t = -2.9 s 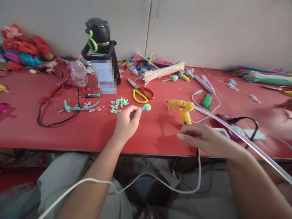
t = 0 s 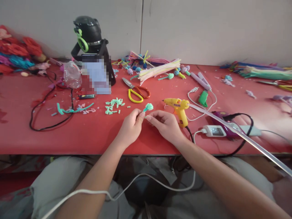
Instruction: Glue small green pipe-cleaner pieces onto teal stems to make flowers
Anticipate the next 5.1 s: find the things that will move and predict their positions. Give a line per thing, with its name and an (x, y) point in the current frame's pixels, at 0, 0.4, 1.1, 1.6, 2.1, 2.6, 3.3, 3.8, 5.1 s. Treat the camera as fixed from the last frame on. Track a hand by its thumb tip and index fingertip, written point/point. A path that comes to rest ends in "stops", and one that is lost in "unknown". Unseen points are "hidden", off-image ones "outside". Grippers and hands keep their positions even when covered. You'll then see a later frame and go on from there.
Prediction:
green pipe-cleaner flower on teal stem: (148, 108) (149, 111) (150, 113) (150, 113) (151, 114) (151, 114) (151, 115) (141, 109) (141, 112)
yellow hot glue gun: (179, 107) (179, 107) (179, 107) (179, 107) (179, 107) (179, 107) (179, 107) (179, 107) (166, 111)
small green pipe-cleaner piece: (146, 117) (155, 111) (154, 112) (154, 112) hidden hidden hidden hidden hidden
left hand: (144, 112)/(142, 120) (145, 115)/(146, 119) (146, 116)/(148, 119) (147, 116)/(148, 119) (147, 117)/(148, 120) (147, 117)/(148, 120) (148, 117)/(149, 120) (136, 111)/(137, 116) (136, 112)/(137, 118)
right hand: (147, 117)/(148, 120) (158, 110)/(157, 114) (157, 111)/(157, 115) (155, 112)/(155, 115) (156, 113)/(156, 115) (155, 114)/(155, 111) (155, 115)/(155, 114) (173, 118)/(191, 126) (160, 117)/(167, 125)

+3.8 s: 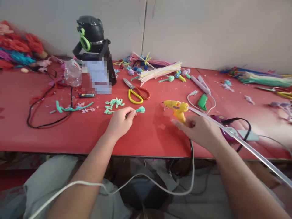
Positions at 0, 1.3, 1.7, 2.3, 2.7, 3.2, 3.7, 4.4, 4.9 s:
green pipe-cleaner flower on teal stem: (141, 110) (140, 113) (140, 112) (141, 112) (138, 114) (111, 101) (112, 101) (112, 102) (123, 100)
yellow hot glue gun: (178, 108) (165, 112) (165, 112) (174, 106) (178, 107) stops
left hand: (135, 112)/(136, 117) (135, 113)/(136, 119) (136, 113)/(135, 119) (135, 113)/(138, 118) (131, 114)/(133, 120) (104, 104)/(108, 109) (106, 104)/(110, 109) (107, 104)/(109, 111) (120, 105)/(122, 111)
right hand: (171, 120)/(190, 129) (159, 119)/(165, 127) (159, 119)/(168, 127) (166, 113)/(171, 117) (170, 120)/(189, 128) (124, 107)/(123, 105) (126, 102)/(122, 101) (127, 105)/(124, 106) (131, 108)/(130, 103)

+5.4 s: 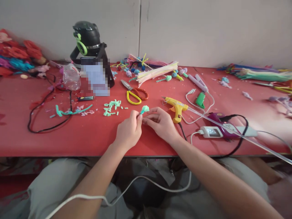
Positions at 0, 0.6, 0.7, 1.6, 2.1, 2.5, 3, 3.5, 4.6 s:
green pipe-cleaner flower on teal stem: (145, 109) (145, 110) (146, 110) (146, 114) (146, 115) (147, 114) (148, 115) (146, 115) (147, 118)
small green pipe-cleaner piece: (143, 119) hidden hidden (149, 114) (149, 114) hidden hidden hidden hidden
left hand: (141, 116)/(139, 119) (142, 115)/(139, 123) (143, 115)/(139, 123) (143, 118)/(142, 123) (144, 118)/(142, 125) (142, 117)/(141, 124) (144, 118)/(143, 125) (145, 117)/(144, 121) (145, 116)/(142, 124)
right hand: (143, 119)/(148, 115) (143, 120)/(143, 125) (143, 120)/(142, 125) (151, 114)/(151, 117) (151, 115)/(152, 118) (151, 116)/(150, 115) (150, 115)/(151, 117) (149, 117)/(149, 116) (153, 116)/(152, 120)

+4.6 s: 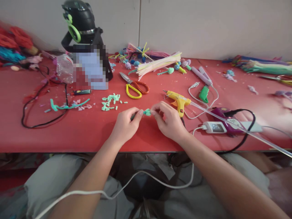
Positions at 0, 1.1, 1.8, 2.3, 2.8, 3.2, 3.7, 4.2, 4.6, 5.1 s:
green pipe-cleaner flower on teal stem: (146, 113) (147, 111) (147, 111) (148, 111) (148, 112) (147, 111) (134, 106) (132, 105) (133, 107) (133, 110)
yellow hot glue gun: (180, 100) (180, 100) (180, 100) (180, 100) (180, 100) (180, 100) (180, 100) (184, 95) (178, 102) (160, 112)
left hand: (144, 110)/(142, 119) (144, 110)/(143, 119) (144, 110)/(144, 117) (146, 111)/(146, 116) (147, 112)/(146, 117) (145, 110)/(145, 116) (131, 107)/(131, 112) (129, 106)/(129, 112) (129, 108)/(130, 112) (130, 110)/(130, 115)
right hand: (154, 111)/(153, 115) (154, 111)/(153, 115) (149, 111)/(150, 111) (149, 109)/(152, 112) (151, 107)/(152, 113) (157, 104)/(157, 112) (171, 107)/(186, 119) (186, 104)/(186, 105) (168, 108)/(168, 112) (153, 121)/(155, 124)

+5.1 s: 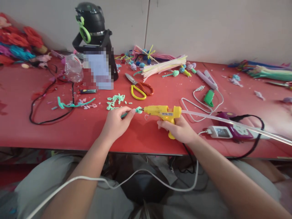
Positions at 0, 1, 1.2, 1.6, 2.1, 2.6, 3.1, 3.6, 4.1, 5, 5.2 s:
green pipe-cleaner flower on teal stem: (138, 110) (138, 111) (138, 111) (138, 110) (140, 113) (117, 100) (118, 100) (144, 106) (145, 107) (146, 111) (147, 113)
yellow hot glue gun: (166, 114) (164, 115) (165, 115) (172, 110) (176, 102) stops
small green pipe-cleaner piece: (130, 103) (130, 103) (130, 103) (130, 103) (130, 103) (130, 103) (132, 104) hidden hidden (151, 113) (151, 114)
left hand: (135, 111)/(135, 115) (136, 111)/(135, 115) (136, 111)/(135, 115) (135, 110)/(134, 115) (137, 113)/(137, 118) (115, 103)/(115, 109) (116, 103)/(117, 109) (143, 111)/(141, 117) (144, 111)/(140, 119) (146, 116)/(144, 119) (146, 117)/(145, 120)
right hand: (158, 123)/(160, 125) (158, 123)/(158, 125) (158, 123)/(159, 125) (164, 117)/(164, 118) (166, 110)/(181, 115) (145, 115)/(145, 117) (133, 104)/(134, 107) (145, 114)/(148, 121) (144, 117)/(146, 121) (153, 113)/(153, 116) (152, 114)/(153, 117)

